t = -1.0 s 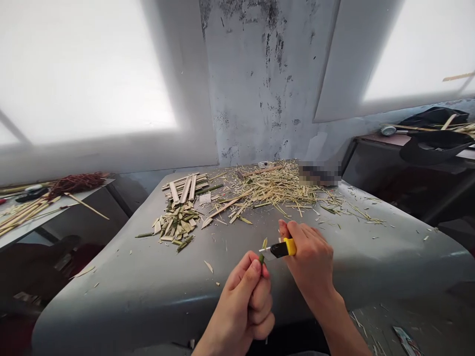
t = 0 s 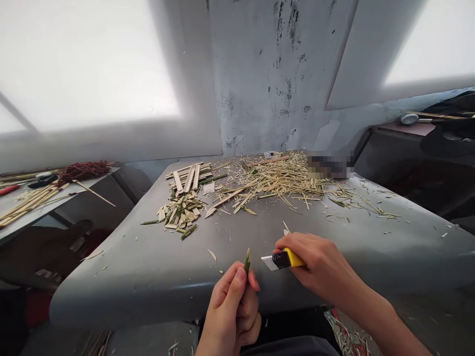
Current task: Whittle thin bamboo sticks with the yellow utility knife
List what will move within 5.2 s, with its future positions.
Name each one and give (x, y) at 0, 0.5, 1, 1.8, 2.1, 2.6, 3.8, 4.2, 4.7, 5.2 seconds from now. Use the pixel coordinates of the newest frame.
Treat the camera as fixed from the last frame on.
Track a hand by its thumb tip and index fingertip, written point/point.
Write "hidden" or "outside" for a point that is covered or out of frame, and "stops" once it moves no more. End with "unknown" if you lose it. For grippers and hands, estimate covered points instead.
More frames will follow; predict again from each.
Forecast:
yellow and black utility knife: (291, 258) (286, 263) (318, 211) (309, 212) (298, 265) (306, 213) (286, 176) (272, 176) (264, 187) (265, 186)
short green pointed bamboo stick: (246, 266) (256, 276) (266, 276) (283, 293) (262, 279) (265, 279) (254, 230) (240, 180) (244, 188) (235, 189)
left hand: (241, 266)/(253, 290) (248, 274)/(259, 304) (258, 278)/(271, 310) (277, 302)/(290, 331) (253, 279)/(269, 313) (262, 288)/(273, 311) (253, 223)/(261, 243) (242, 177)/(243, 189) (245, 186)/(247, 197) (241, 184)/(237, 194)
right hand: (292, 258)/(279, 258) (271, 250)/(285, 267) (303, 204)/(312, 220) (302, 202)/(308, 213) (282, 250)/(300, 270) (297, 201)/(302, 213) (277, 174)/(276, 176) (265, 173)/(266, 176) (260, 189)/(259, 190) (259, 187)/(261, 190)

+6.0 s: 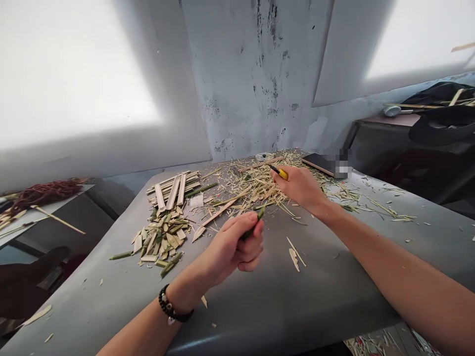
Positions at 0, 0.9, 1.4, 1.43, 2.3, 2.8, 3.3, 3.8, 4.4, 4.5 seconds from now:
yellow and black utility knife: (281, 173) (261, 192) (280, 173) (278, 177) (258, 194) (269, 189) (262, 200) (274, 171) (263, 198) (261, 200)
short green pointed bamboo stick: (253, 222) (239, 206) (239, 201) (238, 201) (239, 203) (240, 201) (244, 204) (272, 223) (246, 203) (245, 204)
left hand: (258, 214)/(254, 237) (241, 203)/(241, 219) (241, 202)/(244, 218) (240, 201)/(243, 217) (247, 206)/(249, 223) (242, 200)/(245, 216) (245, 202)/(248, 219) (268, 219)/(268, 239) (247, 203)/(249, 218) (247, 204)/(250, 218)
right hand: (273, 174)/(278, 183) (260, 190)/(260, 192) (276, 178)/(278, 181) (272, 181)/(274, 183) (262, 191)/(264, 192) (265, 191)/(261, 188) (263, 202)/(257, 200) (281, 176)/(279, 178) (259, 201)/(260, 203) (259, 203)/(259, 204)

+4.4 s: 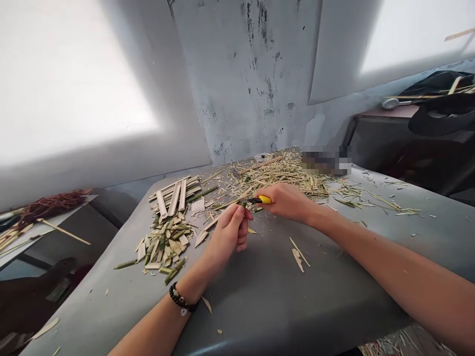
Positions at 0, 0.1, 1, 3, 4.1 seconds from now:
yellow and black utility knife: (263, 200) (261, 202) (264, 196) (260, 202) (271, 182)
right hand: (259, 204)/(260, 205) (259, 205)/(259, 206) (264, 197)/(262, 196) (266, 203)/(263, 200) (264, 186)/(271, 186)

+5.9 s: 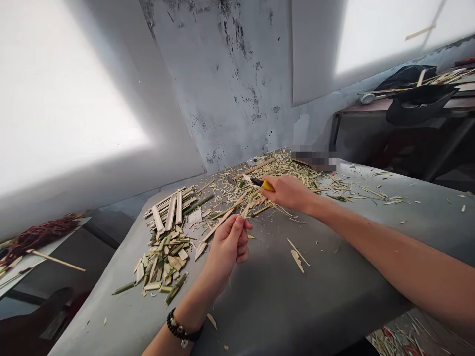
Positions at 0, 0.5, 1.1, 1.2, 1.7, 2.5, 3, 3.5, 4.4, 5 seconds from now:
yellow and black utility knife: (266, 185) (256, 208) (254, 202) (254, 200) (262, 190) (256, 203) (276, 172) (260, 204) (262, 204) (259, 201)
short green pointed bamboo stick: (244, 215) (231, 214) (236, 212) (237, 210) (234, 210) (234, 210) (250, 218) (242, 215) (229, 217) (232, 219)
left hand: (244, 215)/(248, 230) (233, 211)/(237, 224) (237, 211)/(238, 222) (238, 211)/(238, 223) (237, 211)/(239, 224) (235, 210)/(237, 224) (251, 219)/(253, 236) (242, 215)/(244, 232) (227, 208)/(239, 220) (238, 214)/(239, 217)
right hand: (261, 192)/(264, 190) (253, 215)/(255, 213) (254, 206)/(255, 203) (257, 200)/(257, 198) (260, 194)/(258, 191) (258, 206)/(257, 203) (274, 176)/(274, 175) (259, 206)/(254, 204) (256, 208)/(254, 207) (248, 208)/(250, 203)

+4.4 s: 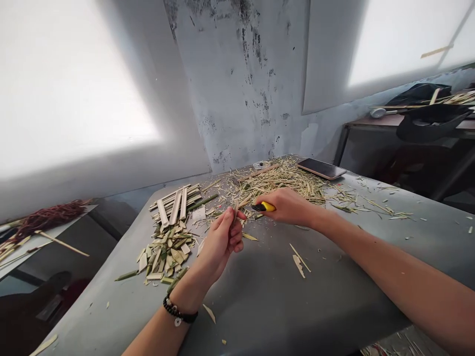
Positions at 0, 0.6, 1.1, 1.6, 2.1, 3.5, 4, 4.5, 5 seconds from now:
yellow and black utility knife: (266, 207) (264, 204) (261, 203) (258, 206) (260, 202) (262, 205) (294, 167) (262, 205) (263, 198)
short green pointed bamboo stick: (235, 216) (238, 218) (236, 213) (236, 206) (237, 204) (238, 204) (243, 204) (242, 204) (238, 205)
left hand: (234, 207)/(244, 220) (244, 214)/(244, 217) (243, 223)/(240, 208) (240, 216)/(236, 210) (241, 212)/(240, 212) (241, 212)/(239, 213) (244, 214)/(242, 216) (243, 213)/(240, 215) (243, 212)/(239, 213)
right hand: (260, 211)/(258, 210) (253, 209)/(254, 205) (250, 211)/(251, 196) (251, 213)/(256, 207) (249, 207)/(260, 208) (252, 209)/(268, 211) (281, 166)/(293, 177) (251, 209)/(266, 209) (254, 199)/(268, 203)

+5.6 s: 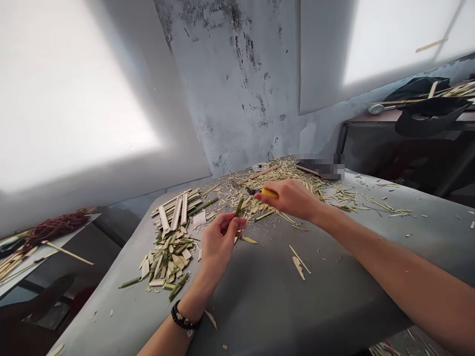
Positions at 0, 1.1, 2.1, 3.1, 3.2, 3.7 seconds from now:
yellow and black utility knife: (267, 193) (284, 176) (258, 207) (299, 157) (290, 162) (256, 208)
left hand: (241, 217)/(238, 218) (245, 219)/(243, 219) (237, 217)/(236, 220) (246, 222)/(248, 226) (242, 219)/(243, 222) (236, 216)/(236, 218)
right hand: (257, 195)/(272, 200) (270, 177)/(283, 185) (249, 214)/(264, 210) (291, 156)/(300, 165) (280, 166)/(289, 175) (246, 214)/(261, 214)

